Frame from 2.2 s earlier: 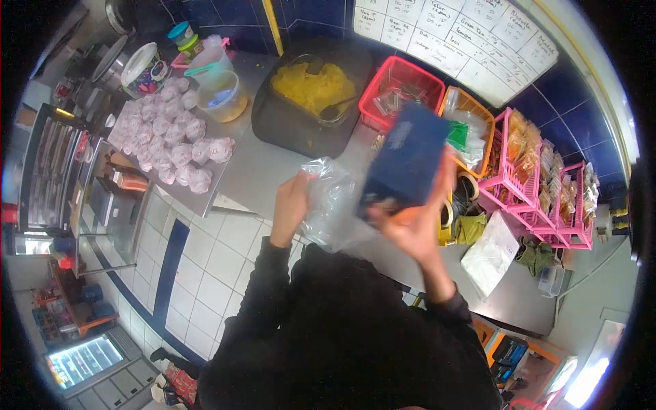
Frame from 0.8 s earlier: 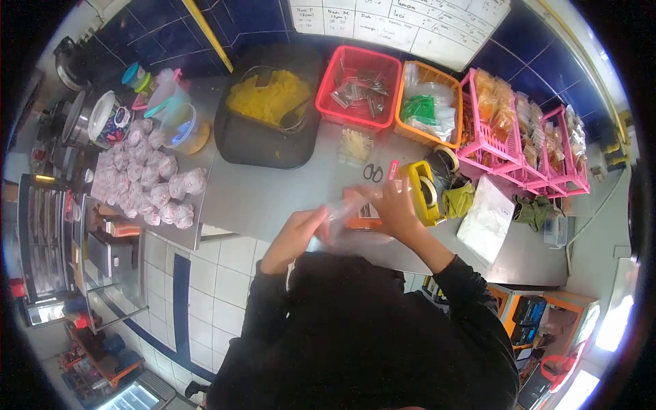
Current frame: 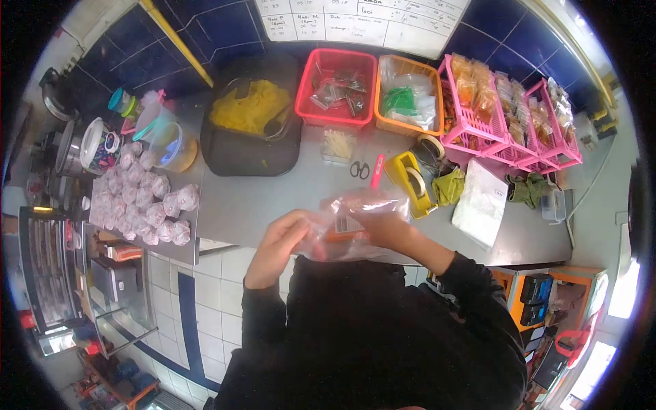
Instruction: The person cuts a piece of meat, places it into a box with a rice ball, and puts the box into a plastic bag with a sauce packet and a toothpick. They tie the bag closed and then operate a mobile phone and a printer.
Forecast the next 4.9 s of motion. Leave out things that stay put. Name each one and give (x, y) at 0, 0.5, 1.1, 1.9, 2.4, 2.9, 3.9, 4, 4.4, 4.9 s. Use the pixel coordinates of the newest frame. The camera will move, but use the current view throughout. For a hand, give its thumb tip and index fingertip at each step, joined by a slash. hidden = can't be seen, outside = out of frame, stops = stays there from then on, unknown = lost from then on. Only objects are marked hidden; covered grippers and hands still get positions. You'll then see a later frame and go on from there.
clear plastic bag: (354, 222) (353, 224) (368, 230) (367, 222) (368, 226) (367, 230) (369, 230) (364, 227) (359, 228) (365, 231)
small clear plastic packet: hidden hidden hidden (426, 102) (427, 102) (428, 100) (440, 61) (433, 91) (372, 214) hidden
left hand: (306, 220)/(319, 228) (296, 223)/(319, 223) (317, 232)/(325, 231) (314, 225)/(322, 221) (316, 226)/(327, 224) (318, 230)/(330, 226) (320, 227)/(330, 223) (312, 225)/(320, 220) (317, 234)/(319, 235) (313, 231)/(316, 233)
right hand: (353, 238)/(348, 208) (426, 233)/(443, 232) (433, 124)/(431, 119) (420, 121)/(421, 118) (425, 113)/(427, 110) (429, 109)/(429, 106) (467, 69)/(462, 72) (460, 107)/(450, 110) (371, 212)/(366, 204) (400, 234)/(393, 209)

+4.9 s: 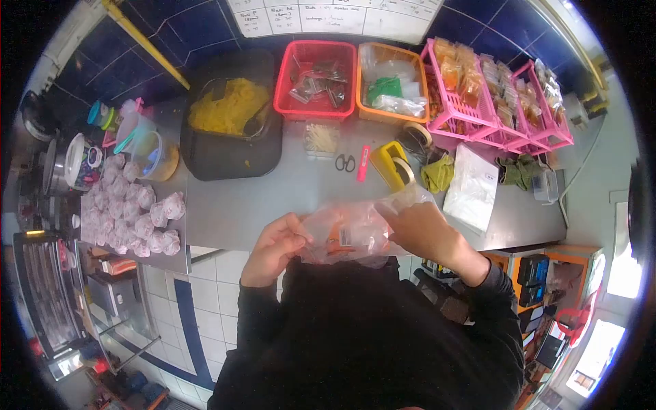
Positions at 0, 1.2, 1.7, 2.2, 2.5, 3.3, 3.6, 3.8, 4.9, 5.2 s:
orange and blue food box: (354, 234) (354, 234) (355, 228) (356, 222) (357, 219) (342, 232) (334, 211) (336, 213) (343, 221) (343, 221)
clear plastic bag: (354, 231) (364, 222) (360, 216) (382, 205) (371, 210) (350, 215) (342, 202) (344, 197) (330, 201) (332, 203)
left hand: (300, 236)/(303, 237) (391, 238)/(379, 203) (373, 234)/(350, 185) (368, 212)/(371, 201) (319, 187)/(331, 188) (344, 189)/(370, 193) (272, 194)/(291, 191) (328, 207)/(326, 194) (336, 208)/(339, 198) (335, 209)/(337, 200)
right hand: (391, 230)/(381, 204) (380, 226)/(385, 206) (362, 221)/(364, 200) (360, 199)/(351, 192) (386, 179)/(384, 204) (366, 175)/(377, 203) (347, 166)/(344, 180) (318, 192)/(328, 185) (315, 124)/(320, 127) (318, 123)/(322, 127)

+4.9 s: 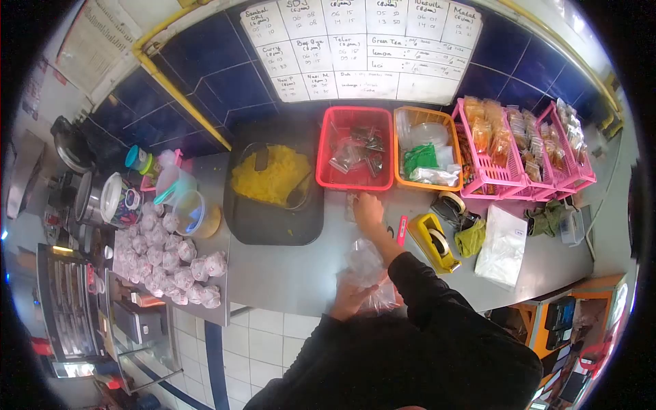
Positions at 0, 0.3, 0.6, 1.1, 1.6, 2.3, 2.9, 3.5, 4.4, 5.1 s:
thin white toothpick-like tie: hidden hidden hidden (389, 207) (407, 245) (386, 276) hidden hidden hidden hidden
left hand: (376, 283)/(379, 274) (375, 284)/(377, 274) (378, 286)/(378, 278) (373, 289)/(370, 284) (374, 283)/(368, 278) (363, 289)/(361, 279) (370, 286)/(366, 276) (362, 284)/(361, 279) (371, 290)/(367, 286) (373, 287)/(365, 284)
right hand: (355, 196)/(360, 198) (358, 196)/(362, 199) (358, 196)/(364, 196) (401, 194)/(399, 192) (432, 230)/(427, 227) (386, 274)/(385, 271) (384, 278)/(383, 273) (380, 282)/(377, 279) stops

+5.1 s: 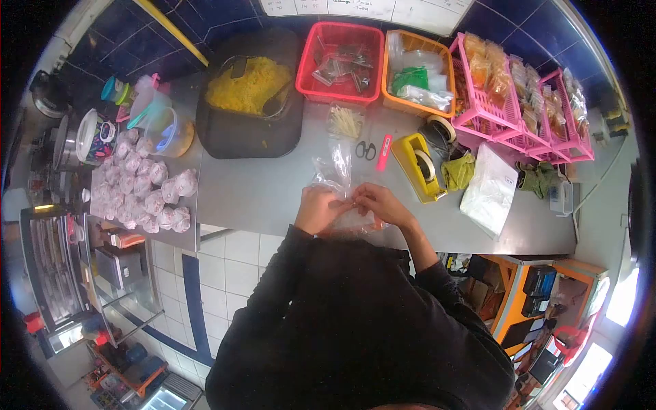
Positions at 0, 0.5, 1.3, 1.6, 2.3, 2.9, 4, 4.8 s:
orange and blue food box: (356, 222) (356, 222) (356, 222) (356, 222) hidden hidden hidden (407, 247)
clear plastic bag: (343, 199) (344, 198) (345, 197) (345, 197) (346, 193) (351, 188) (347, 190) (377, 218)
left hand: (351, 203)/(342, 200) (350, 204)/(340, 199) (350, 202)/(341, 198) (351, 203)/(343, 199) (356, 203)/(345, 195) (360, 202)/(349, 193) (354, 203)/(342, 199) (379, 215)/(370, 213)
right hand: (357, 196)/(356, 196) (359, 195)/(356, 196) (359, 197)/(355, 198) (359, 199)/(354, 197) (357, 203)/(364, 196) (360, 201)/(366, 199) (360, 207)/(359, 201) (489, 296)/(486, 293)

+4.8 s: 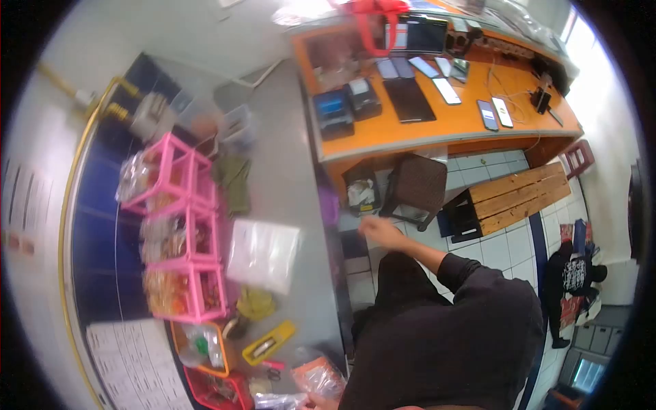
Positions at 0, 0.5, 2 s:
orange and blue food box: (319, 378) (307, 231) (280, 175)
clear plastic bag: (311, 385) (299, 237) (272, 178)
left hand: (306, 387)/(307, 390) (284, 251)/(288, 255) (303, 195)/(291, 196)
right hand: (362, 227)/(361, 227) (487, 122)/(495, 116) (457, 113)/(458, 115)

